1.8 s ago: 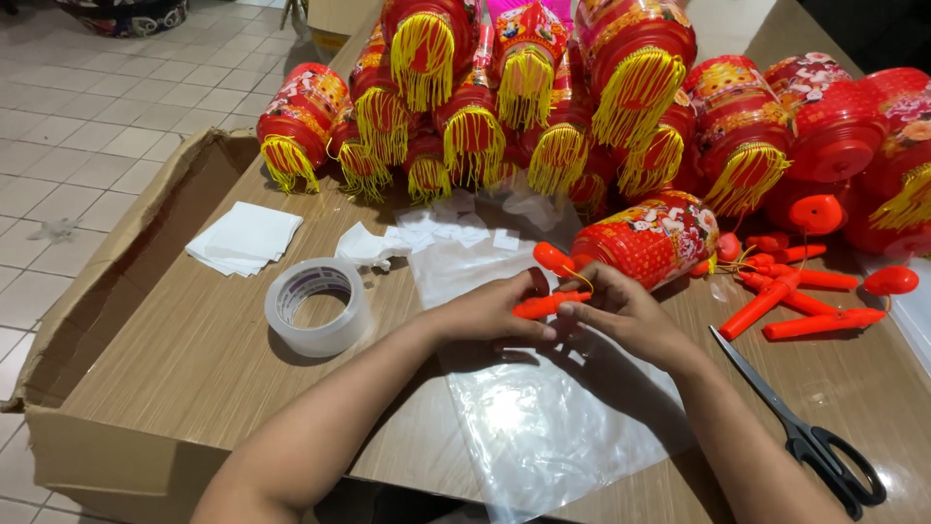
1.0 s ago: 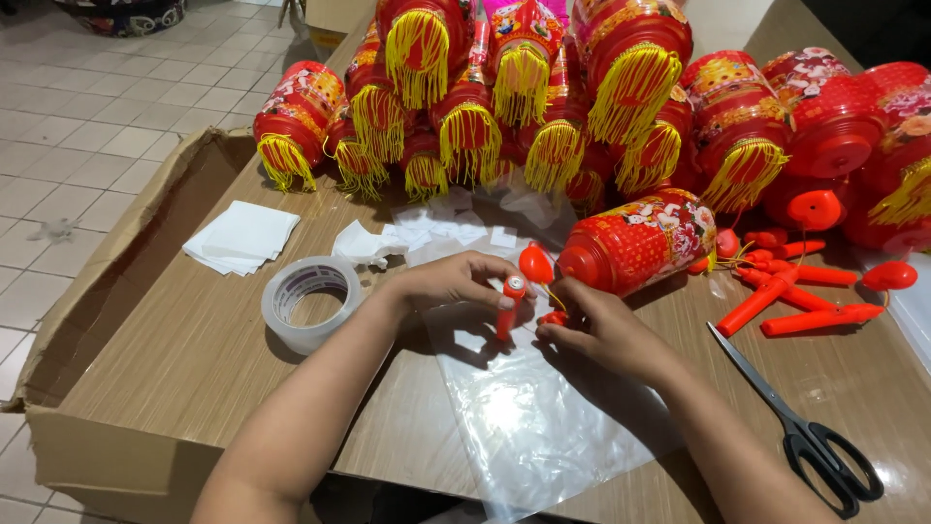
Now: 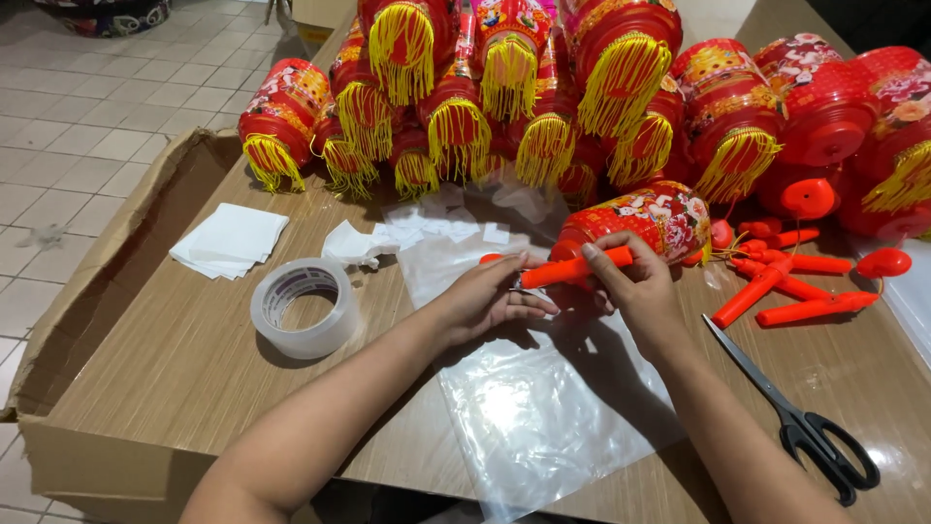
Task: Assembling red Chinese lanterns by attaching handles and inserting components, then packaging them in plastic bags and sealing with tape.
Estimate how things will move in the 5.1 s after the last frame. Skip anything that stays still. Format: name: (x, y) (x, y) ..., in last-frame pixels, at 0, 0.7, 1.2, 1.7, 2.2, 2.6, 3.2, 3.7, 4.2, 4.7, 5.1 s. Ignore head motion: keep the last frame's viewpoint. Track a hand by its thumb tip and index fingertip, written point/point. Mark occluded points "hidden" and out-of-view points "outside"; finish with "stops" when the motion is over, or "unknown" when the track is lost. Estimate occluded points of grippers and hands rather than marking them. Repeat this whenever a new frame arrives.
red tube lantern handle: (577, 266) (595, 255) (592, 264) (531, 315) (537, 326) stops
pair of blue batteries: hidden (525, 273) (518, 284) (476, 230) (534, 279) (537, 285) (530, 318) (620, 275) (714, 230) (839, 320) (793, 321)
left hand: (527, 254)/(548, 263) (520, 262)/(532, 268) (523, 259)/(539, 273) (471, 218)/(477, 219) (533, 266)/(535, 258) (547, 284)/(540, 276) (551, 288)/(537, 289) (563, 346)/(556, 308) (543, 338)/(555, 287) (540, 332)/(556, 290) (539, 331)/(549, 294)
right hand: (588, 249)/(592, 250) (621, 234)/(618, 241) (602, 246)/(608, 243) (553, 331)/(560, 324) (535, 304)/(540, 264) (541, 303)/(541, 281) (540, 316)/(533, 301) (535, 347)/(521, 328) (701, 249)/(700, 223) (815, 325)/(822, 312) (781, 333)/(780, 320)

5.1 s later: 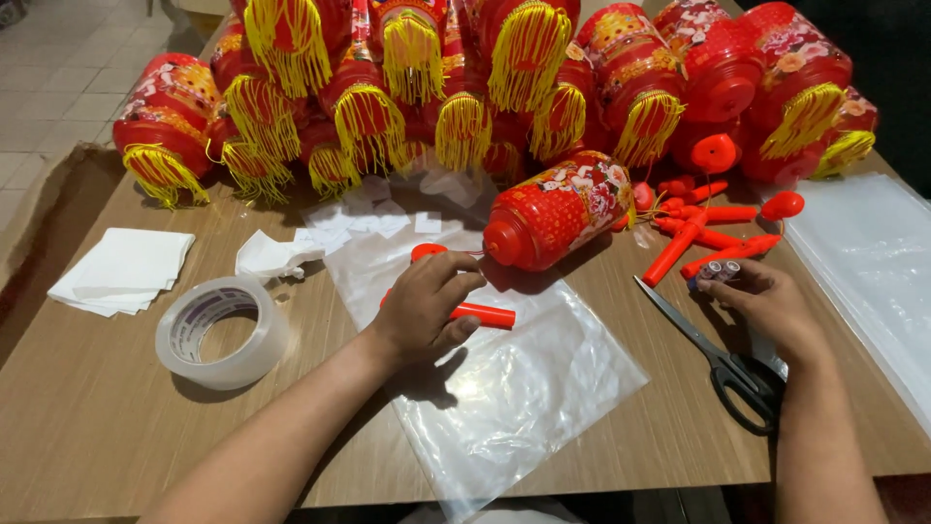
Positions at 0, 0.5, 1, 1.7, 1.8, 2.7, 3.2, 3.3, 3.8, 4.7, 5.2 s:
red tube lantern handle: (480, 316) (480, 316) (480, 316) (480, 316) (480, 316) (485, 298) (502, 275) (505, 276) (509, 272) (506, 278) (505, 280)
red handle cap with heart-shaped piece: (428, 253) (428, 253) (428, 253) (428, 253) (428, 253) (431, 274) (430, 284) (433, 286) (438, 289) stops
left hand: (474, 323)/(484, 282) (472, 315)/(477, 281) (465, 311)/(473, 278) (434, 280)/(446, 255) (431, 252)/(434, 243) (432, 299)/(432, 278) (455, 274)/(455, 259) (456, 272)/(456, 258) (463, 276)/(461, 266) (468, 280)/(465, 261) (470, 281)/(468, 261)
right hand: (705, 286)/(704, 274) (705, 291)/(705, 273) (710, 291)/(724, 271) (704, 297)/(718, 272) (708, 298)/(732, 265) (494, 316)/(489, 290) (513, 295)/(515, 267) (514, 293)/(515, 265) (519, 288)/(521, 259) (527, 281)/(511, 269) (530, 284)/(520, 279)

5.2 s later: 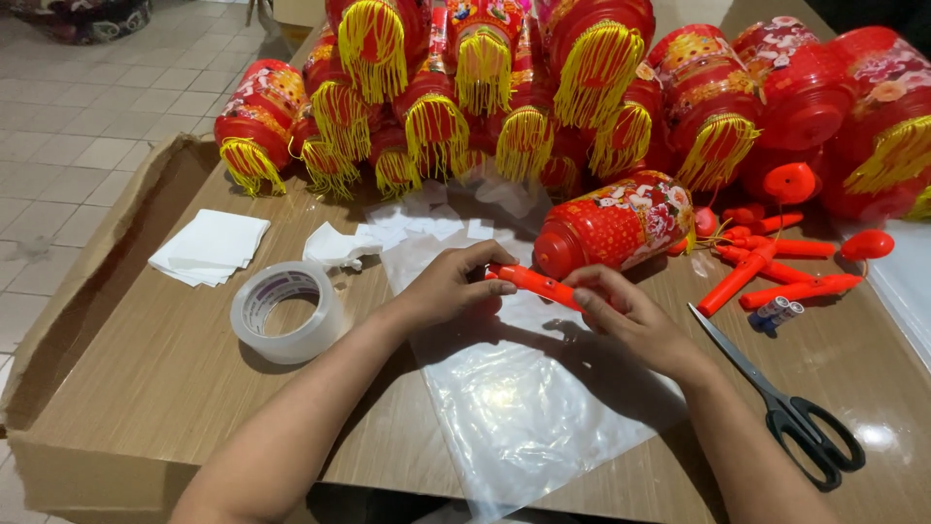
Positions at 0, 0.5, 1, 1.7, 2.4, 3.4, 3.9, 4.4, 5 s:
left hand: (516, 287)/(516, 268) (513, 284)/(516, 267) (517, 281)/(516, 274) (514, 260)/(495, 300) (509, 250)/(505, 287) (488, 249)/(486, 285) (488, 247)/(488, 285) (496, 248)/(494, 290) (517, 270)/(513, 274)
right hand: (576, 297)/(566, 291) (578, 294)/(559, 297) (579, 300)/(568, 305) (562, 313)/(563, 286) (564, 308)/(562, 288) (557, 308)/(559, 287) (558, 309)/(559, 287) (557, 308)/(560, 285) (581, 283)/(569, 310)

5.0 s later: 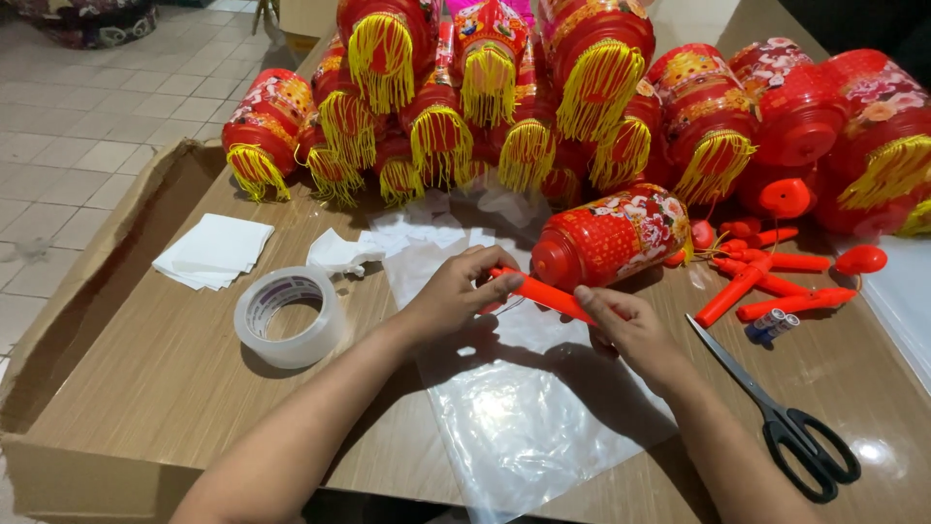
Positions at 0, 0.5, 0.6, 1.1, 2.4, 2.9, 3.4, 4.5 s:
red tube lantern handle: (553, 298) (557, 293) (559, 296) (563, 294) (560, 290) (559, 290) (538, 319) (597, 279)
red handle cap with heart-shaped piece: (492, 300) (492, 294) (491, 295) (490, 292) (487, 289) (486, 294) (485, 293) (514, 308)
left hand: (521, 279)/(517, 283) (521, 287)/(522, 268) (522, 294)/(524, 275) (520, 292)/(520, 265) (522, 290)/(523, 269) (517, 279)/(516, 267) (512, 303)/(516, 284) (484, 248)/(507, 259)
right hand: (583, 292)/(571, 320) (584, 289)/(577, 302) (588, 281)/(583, 314) (585, 304)/(580, 292) (590, 283)/(579, 305) (576, 303)/(572, 291) (559, 353)/(554, 338) (618, 283)/(610, 190)

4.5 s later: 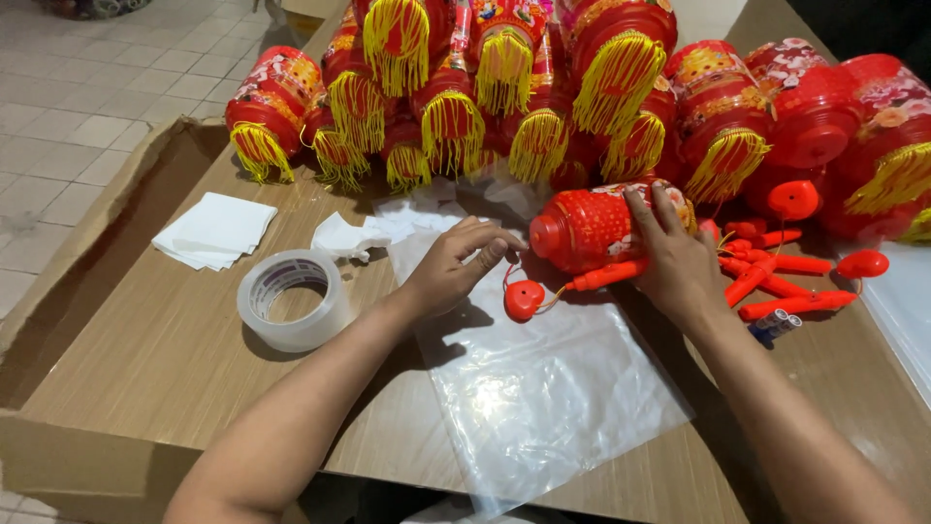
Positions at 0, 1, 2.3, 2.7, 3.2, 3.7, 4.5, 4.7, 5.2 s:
red tube lantern handle: (608, 274) (827, 412) (758, 446) (798, 433) (749, 428) (727, 422) (714, 411) (736, 402) (724, 411)
red handle cap with heart-shaped piece: (524, 300) (662, 371) (611, 437) (643, 424) (615, 417) (593, 412) hidden hidden hidden
red floral lantern with yellow tassel: (608, 227) (744, 352) (712, 446) (741, 449) (715, 445) (700, 436) (696, 449) (696, 425) (670, 409)
clear plastic bag: (527, 364) (512, 334) (524, 320) (526, 324) (508, 318) (509, 310) (520, 308) (540, 299) (521, 305)
left hand: (503, 237)/(524, 250) (571, 412)/(599, 391) (575, 337)/(618, 321) (579, 357)/(613, 331) (593, 441)/(590, 371) (587, 367)/(587, 370) (694, 397)/(687, 383) (709, 412)/(696, 405) (656, 391)/(645, 381)
right hand: (629, 279)/(627, 184) (778, 422)/(790, 327) (737, 478)/(725, 387) (755, 464)/(766, 388) (708, 448)/(729, 390) (681, 445)/(694, 389) (674, 420)/(719, 414) (690, 407)/(732, 412) (697, 464)/(718, 379)

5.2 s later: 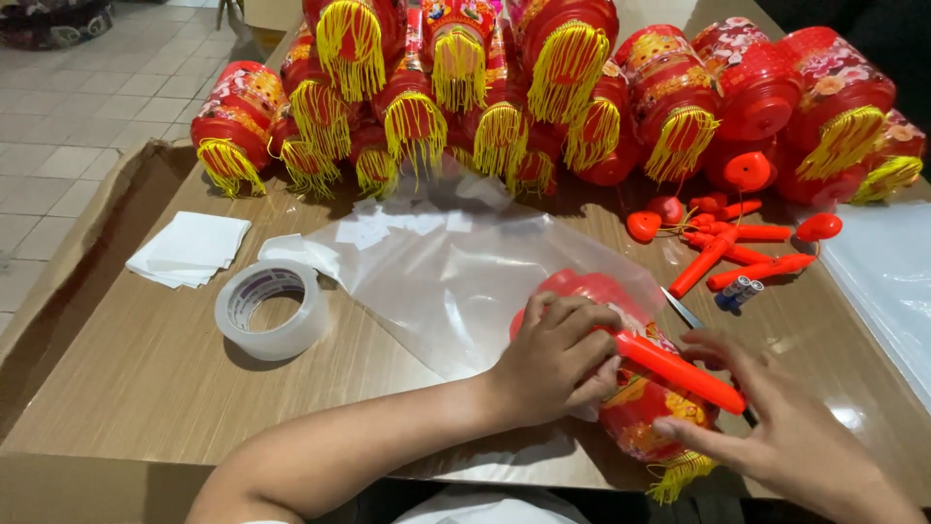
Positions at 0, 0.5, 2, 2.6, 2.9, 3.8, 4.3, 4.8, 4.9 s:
red tube lantern handle: (679, 371) (687, 396) (472, 288) (472, 288) (472, 288) (447, 278) stops
red handle cap with heart-shaped piece: hidden (517, 329) (478, 233) (478, 233) (478, 233) (461, 228) stops
red floral lantern with yellow tassel: (633, 376) (607, 333) (535, 255) (540, 266) (540, 266) (520, 275) stops
clear plastic bag: (487, 291) (505, 291) (558, 309) (574, 330) (575, 331) (538, 332) (517, 338) (515, 326) (514, 318)
left hand: (616, 359)/(605, 351) (661, 400)/(660, 385) (555, 465)/(555, 450) (464, 396)/(479, 357) (474, 390)/(486, 355) (422, 347)/(459, 311) (423, 346)/(463, 323) (385, 357)/(426, 342) (387, 344)/(425, 329)
right hand: (661, 425)/(678, 344) (651, 437)/(670, 345) (504, 314)/(533, 257) (727, 511)/(681, 510) (707, 385)/(655, 325) (638, 376)/(617, 307) (611, 387)/(573, 343) (625, 416)/(585, 377) (631, 391)/(586, 377)

